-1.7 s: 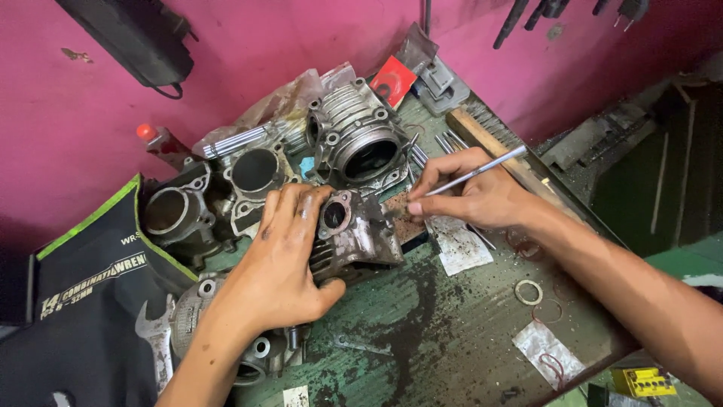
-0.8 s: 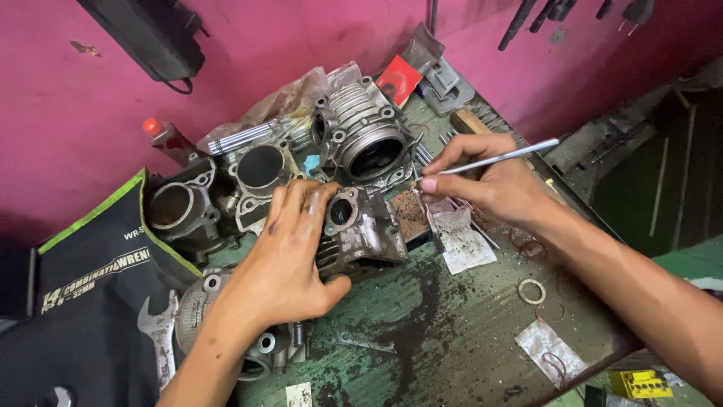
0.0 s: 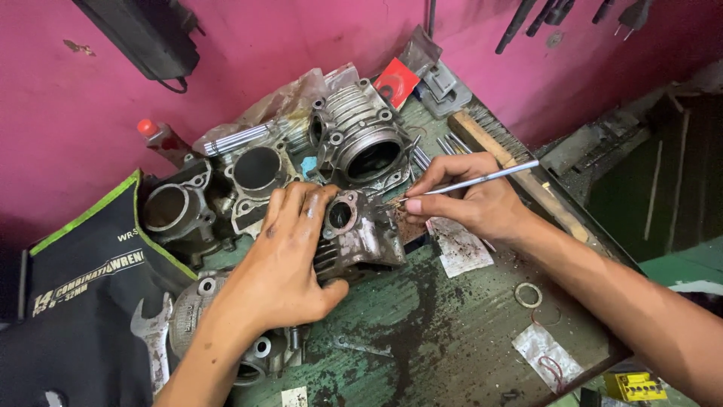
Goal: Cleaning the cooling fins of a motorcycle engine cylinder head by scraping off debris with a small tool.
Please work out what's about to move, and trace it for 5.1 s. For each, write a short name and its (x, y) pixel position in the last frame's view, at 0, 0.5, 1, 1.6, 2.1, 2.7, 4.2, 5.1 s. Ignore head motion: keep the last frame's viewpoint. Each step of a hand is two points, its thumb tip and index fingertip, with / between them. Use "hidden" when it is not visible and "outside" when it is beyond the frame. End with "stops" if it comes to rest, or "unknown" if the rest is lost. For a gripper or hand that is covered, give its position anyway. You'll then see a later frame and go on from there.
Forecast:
thin silver-handled scraping tool: (470, 182) (471, 182) (467, 184) (474, 204) (477, 202) (472, 196) (460, 209) (465, 209)
left hand: (343, 283)/(336, 193) (341, 281)/(336, 194) (343, 284)/(337, 192) (342, 284)/(333, 192) (343, 287)/(333, 192) (342, 287)/(333, 195) (347, 289)/(334, 190) (333, 294)/(332, 193)
right hand: (408, 207)/(416, 202) (405, 201)/(413, 197) (402, 203)/(402, 191) (409, 211)/(413, 205) (411, 214)/(424, 214) (413, 214)/(431, 211) (403, 221)/(429, 218) (400, 221)/(413, 217)

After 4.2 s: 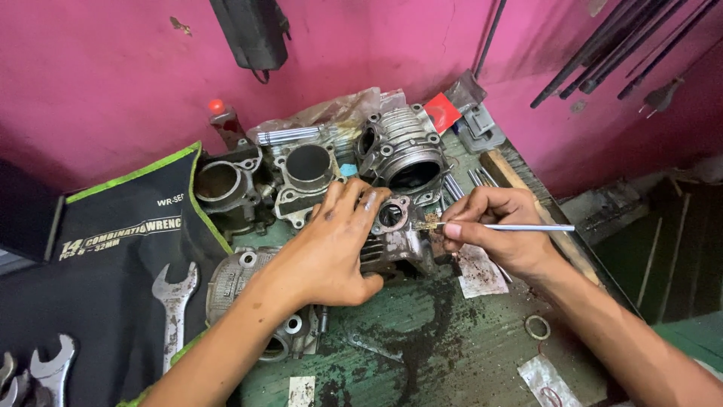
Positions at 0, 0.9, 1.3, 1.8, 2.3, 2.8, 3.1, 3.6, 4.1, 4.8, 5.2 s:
thin silver-handled scraping tool: (500, 227) (506, 228) (507, 239) (513, 223) (507, 232) (505, 220) (507, 228) (510, 224) (506, 221) (511, 215) (504, 234)
right hand: (446, 230)/(470, 231) (443, 229)/(455, 228) (439, 248)/(455, 246) (455, 221)/(464, 219) (447, 234)/(459, 231) (451, 219)/(461, 217) (442, 227)/(455, 227) (455, 225)/(465, 225) (445, 231)/(456, 226) (444, 215)/(461, 219) (447, 246)/(458, 241)

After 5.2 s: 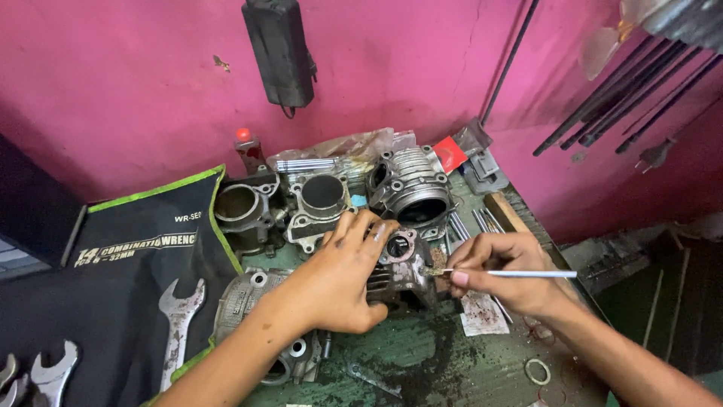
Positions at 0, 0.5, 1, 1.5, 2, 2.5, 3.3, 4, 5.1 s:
thin silver-handled scraping tool: (505, 272) (511, 274) (512, 270) (510, 289) (510, 286) (512, 281) (514, 279) (518, 272) (525, 281)
right hand: (451, 280)/(461, 276) (457, 274)/(467, 275) (460, 265)/(467, 266) (453, 291)/(467, 295) (457, 292)/(480, 293) (457, 283)/(472, 286) (458, 279)/(472, 283) (460, 269)/(472, 270) (462, 284)/(481, 288)

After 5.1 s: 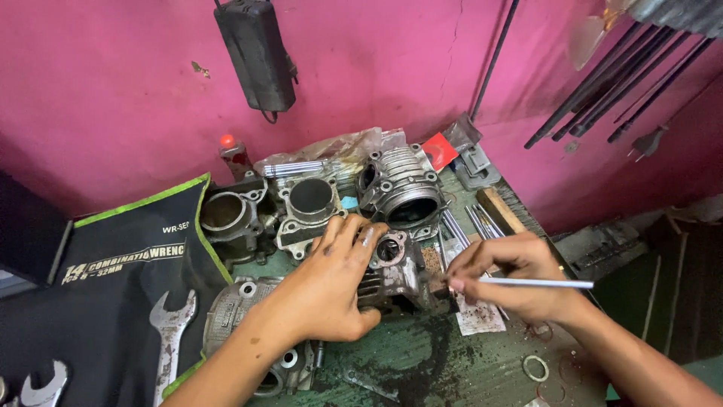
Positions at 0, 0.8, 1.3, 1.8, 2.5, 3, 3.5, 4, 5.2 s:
dirty finned engine cylinder: (381, 275) (384, 275) (383, 274) (379, 273) (386, 274) (364, 240) (377, 261) (379, 267) (403, 292)
thin silver-handled scraping tool: (516, 282) (508, 250) (507, 257) (505, 254) (556, 253) (533, 294) (524, 258) (536, 247) (529, 282)
left hand: (378, 316)/(386, 230) (380, 317)/(387, 228) (380, 315)/(391, 227) (374, 315)/(379, 222) (360, 270)/(351, 224) (337, 229)/(354, 231) (357, 240)/(378, 265) (358, 241)/(378, 271) (394, 286)/(384, 222)
right hand: (453, 286)/(472, 290) (454, 256)/(461, 259) (454, 273)/(465, 270) (454, 267)/(456, 261) (502, 237)/(507, 235) (466, 292)/(480, 290) (467, 264)/(476, 258) (484, 242)/(495, 240) (466, 313)/(474, 305)

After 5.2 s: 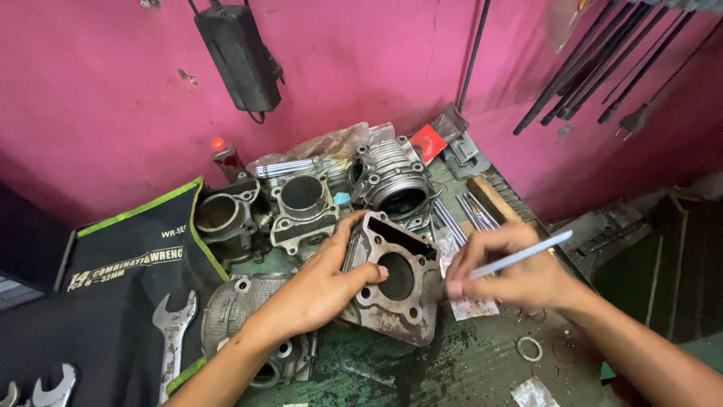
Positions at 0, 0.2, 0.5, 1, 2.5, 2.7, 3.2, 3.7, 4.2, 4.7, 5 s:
dirty finned engine cylinder: (390, 278) (384, 273) (372, 270) (354, 269) (364, 278) (364, 278) (362, 278) (362, 279) (364, 277) (371, 276) (370, 274)
thin silver-handled scraping tool: (508, 260) (485, 282) (473, 317) (451, 350) (465, 312) (476, 311) (469, 352) (468, 352) (468, 306) (486, 277) (478, 266)
left hand: (379, 272)/(370, 212) (375, 270)/(365, 206) (375, 264)/(363, 205) (381, 278)/(379, 222) (377, 340)/(395, 232) (377, 341)/(396, 234) (376, 341)/(395, 234) (378, 341)/(397, 234) (384, 343)/(397, 232) (394, 344)/(398, 223) (392, 341)/(398, 221)
right hand: (449, 294)/(457, 286) (433, 304)/(448, 296) (414, 321)/(424, 312) (395, 347)/(406, 340) (417, 323)/(430, 321) (423, 315)/(437, 313) (416, 341)/(425, 336) (421, 343)/(424, 334) (417, 315)/(437, 313) (432, 282)/(446, 285) (423, 276)/(432, 276)

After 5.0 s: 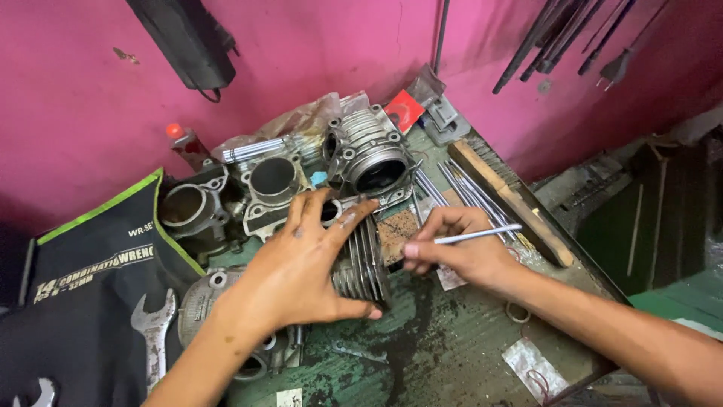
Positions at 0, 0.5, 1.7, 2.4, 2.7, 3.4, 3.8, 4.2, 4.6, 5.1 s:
dirty finned engine cylinder: (349, 257) (346, 256) (350, 262) (357, 275) (355, 259) stops
thin silver-handled scraping tool: (461, 237) (457, 233) (489, 243) (503, 248) (504, 224) (475, 201) (483, 201) (477, 201) (472, 206) (484, 199)
left hand: (378, 322)/(374, 199) (354, 321)/(360, 189) (375, 323)/(353, 203) (358, 337)/(352, 218) (394, 305)/(332, 218) (389, 296)/(333, 210) (375, 309)/(332, 209) (370, 315)/(332, 211) stops
right hand: (405, 253)/(415, 252) (413, 245)/(423, 244) (428, 248)/(437, 235) (441, 251)/(446, 236) (447, 227)/(451, 214) (424, 212)/(424, 212) (426, 210)/(428, 215) (420, 207)/(423, 211) (416, 218)/(418, 220) (427, 213)/(428, 208)

